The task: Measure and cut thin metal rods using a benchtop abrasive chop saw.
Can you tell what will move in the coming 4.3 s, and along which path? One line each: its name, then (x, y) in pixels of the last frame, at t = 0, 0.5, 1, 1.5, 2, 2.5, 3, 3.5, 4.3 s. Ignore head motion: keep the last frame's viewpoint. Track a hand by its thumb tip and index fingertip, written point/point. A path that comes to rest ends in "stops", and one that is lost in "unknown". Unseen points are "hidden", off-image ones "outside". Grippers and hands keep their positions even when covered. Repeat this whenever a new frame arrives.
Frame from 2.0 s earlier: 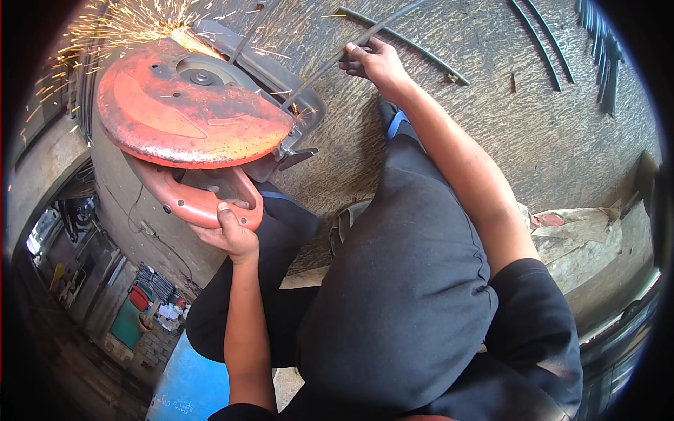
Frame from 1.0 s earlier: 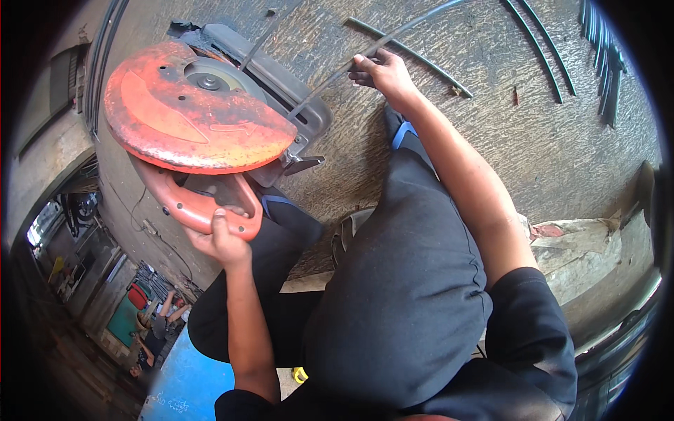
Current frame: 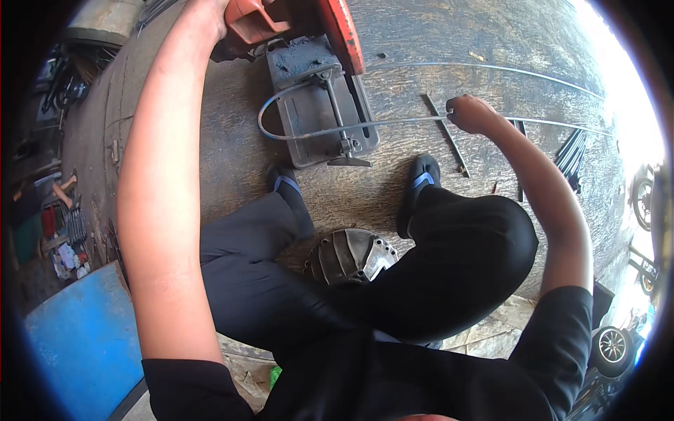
orange abrasive chop saw: (305, 37) (303, 28) (298, 36) (308, 41) (313, 34) (329, 30) (325, 30) (320, 37) (315, 43)
U-bent thin metal rod: (405, 120) (397, 121) (397, 121) (400, 125) (391, 123) (401, 121) stops
left hand: outside outside outside outside outside outside outside outside/(276, 4) (367, 158)/(368, 156)
right hand: (452, 116)/(451, 112) (417, 70)/(407, 63) (433, 73)/(427, 70) (415, 128)/(426, 127) (390, 145)/(391, 129) (372, 208)/(368, 189) (368, 154)/(351, 155) (354, 155)/(345, 155) (352, 153)/(347, 151)

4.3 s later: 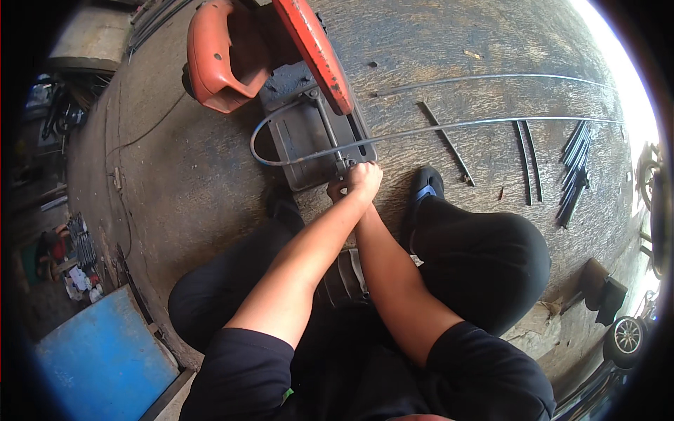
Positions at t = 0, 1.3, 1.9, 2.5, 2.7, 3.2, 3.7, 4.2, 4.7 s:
orange abrasive chop saw: (295, 61) (295, 61) (295, 61) (295, 61) (295, 61) (290, 68) (270, 39) (277, 44) (277, 45)
U-bent thin metal rod: (400, 134) (392, 136) (389, 134) (387, 129) (391, 139) (386, 145) stops
left hand: (367, 175)/(367, 172) (295, 165)/(284, 153) (286, 162)/(277, 158) (278, 160)/(270, 156) (285, 175)/(280, 170) (221, 26)/(220, 16) outside outside outside
right hand: (351, 171)/(346, 168) (361, 178)/(360, 172) (329, 213)/(332, 202) (320, 228)/(320, 219) (326, 203)/(342, 196) (319, 216)/(332, 196) (302, 241)/(305, 235) (361, 178)/(363, 177) (359, 175)/(369, 177)

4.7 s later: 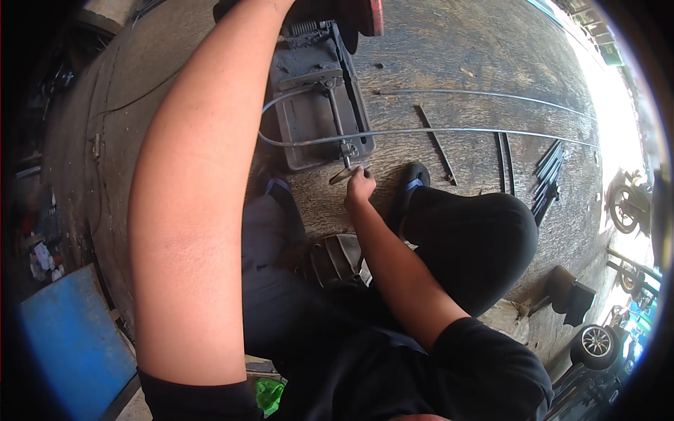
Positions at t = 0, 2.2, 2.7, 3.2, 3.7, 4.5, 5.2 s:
orange abrasive chop saw: (326, 23) (319, 5) (319, 5) (319, 5) (319, 5) (319, 5) (323, 12)
U-bent thin metal rod: (398, 131) (369, 108) (372, 93) (369, 74) (377, 81) (383, 80) (390, 83)
left hand: outside (261, 125)/(242, 120) (237, 119)/(233, 133) (253, 96)/(248, 111) (255, 103)/(257, 110) (242, 95)/(237, 103) outside
right hand: (355, 163)/(362, 167) (396, 114)/(403, 107) (402, 101)/(411, 97) (391, 82)/(396, 81) (385, 85)/(392, 83) (386, 89)/(393, 88) (433, 74)/(432, 76)

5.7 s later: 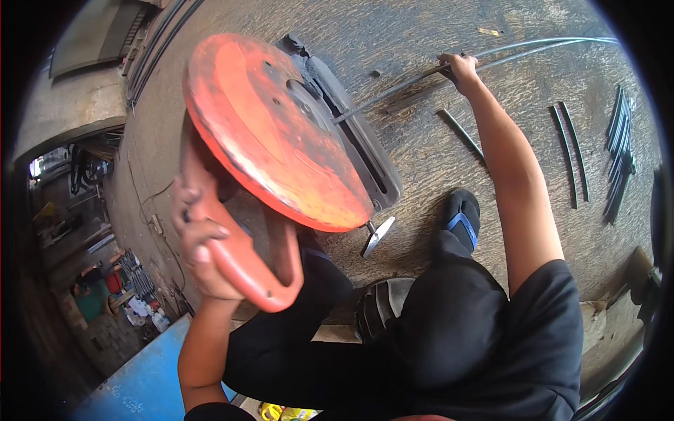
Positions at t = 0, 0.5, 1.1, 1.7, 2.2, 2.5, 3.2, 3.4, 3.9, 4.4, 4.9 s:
orange abrasive chop saw: (274, 142) (292, 146) (270, 141) (260, 177) (259, 175) (263, 175) (263, 181) (265, 179) (262, 179) (260, 177) (250, 174)
U-bent thin metal rod: (400, 86) (402, 85) (398, 88) (398, 123) stops
metal vise screw T-handle: (378, 236) (378, 236) (378, 236) (378, 236) (379, 228) (380, 220) (382, 216) (383, 211) (385, 207) (380, 220) (384, 206)
left hand: (204, 247)/(216, 227) (278, 268)/(265, 243) (237, 270)/(203, 236) (197, 209)/(179, 168) (237, 249)/(199, 207) (236, 249)/(197, 211) (235, 256)/(198, 218) stops
right hand: (439, 52)/(450, 58) (436, 53)/(453, 59) (440, 54)/(461, 59) (445, 175)/(455, 160) (380, 243)/(389, 215) (372, 222)/(385, 210) (375, 210)/(381, 207) (389, 202)/(387, 198) (393, 201)/(394, 201) (374, 221)/(384, 207) (378, 201)/(384, 201)

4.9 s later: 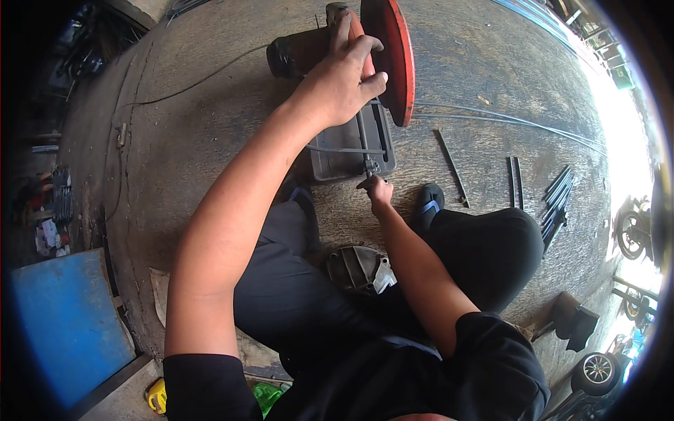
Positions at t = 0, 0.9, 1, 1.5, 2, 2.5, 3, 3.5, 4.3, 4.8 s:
orange abrasive chop saw: (381, 65) (385, 66) (386, 68) (386, 70) (389, 73) (386, 71) (389, 73) (386, 72) (386, 70) (393, 83)
left hand: (384, 78)/(375, 48) (386, 78)/(377, 48) (381, 78)/(374, 47) (385, 79)/(376, 50) (383, 79)/(375, 47) (386, 80)/(376, 50) (386, 81)/(377, 53) (388, 78)/(380, 49) (389, 76)/(377, 43) (379, 62)/(372, 46)
right hand: (367, 176)/(369, 181) (371, 174)/(374, 182) (370, 170)/(368, 178) (354, 194)/(381, 176) (363, 184)/(376, 180) (377, 182)/(364, 181) (388, 178)/(370, 180) (357, 189)/(385, 176) (359, 176)/(383, 180) (360, 188)/(373, 184)

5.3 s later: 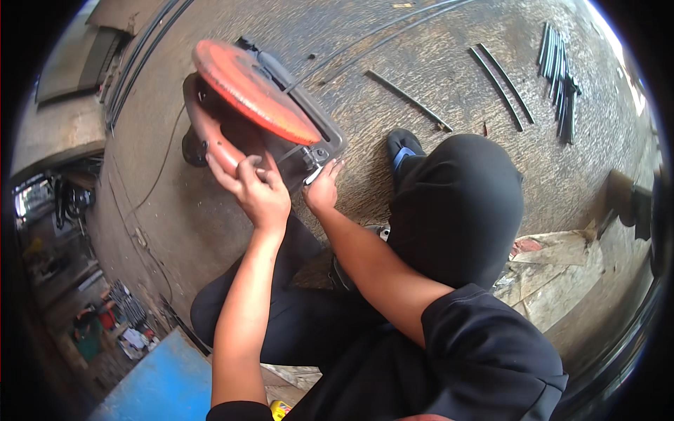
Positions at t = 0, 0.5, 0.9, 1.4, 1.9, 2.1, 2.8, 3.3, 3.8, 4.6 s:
orange abrasive chop saw: (253, 105) (265, 103) (259, 105) (242, 116) (247, 128) (249, 127) (227, 127) (209, 139) stops
metal vise screw T-handle: (314, 175) (309, 174) (312, 173) (328, 164) (332, 162) (333, 161) (338, 158) (329, 171) (339, 163) (335, 162)
left hand: (260, 169)/(254, 156) (266, 171)/(262, 162) (267, 170)/(261, 158) (257, 147)/(235, 144) (268, 145)/(241, 138) (269, 144)/(241, 137) (212, 128)/(209, 124) (168, 112)/(179, 114) (173, 109)/(181, 116) (177, 112)/(185, 116)
right hand: (308, 186)/(337, 160) (298, 189)/(332, 164) (295, 186)/(331, 163) (313, 161)/(338, 164) (325, 169)/(325, 163) (329, 173)/(329, 167) (329, 165)/(336, 168) (331, 165)/(320, 172) (348, 150)/(335, 155) (321, 161)/(326, 164)

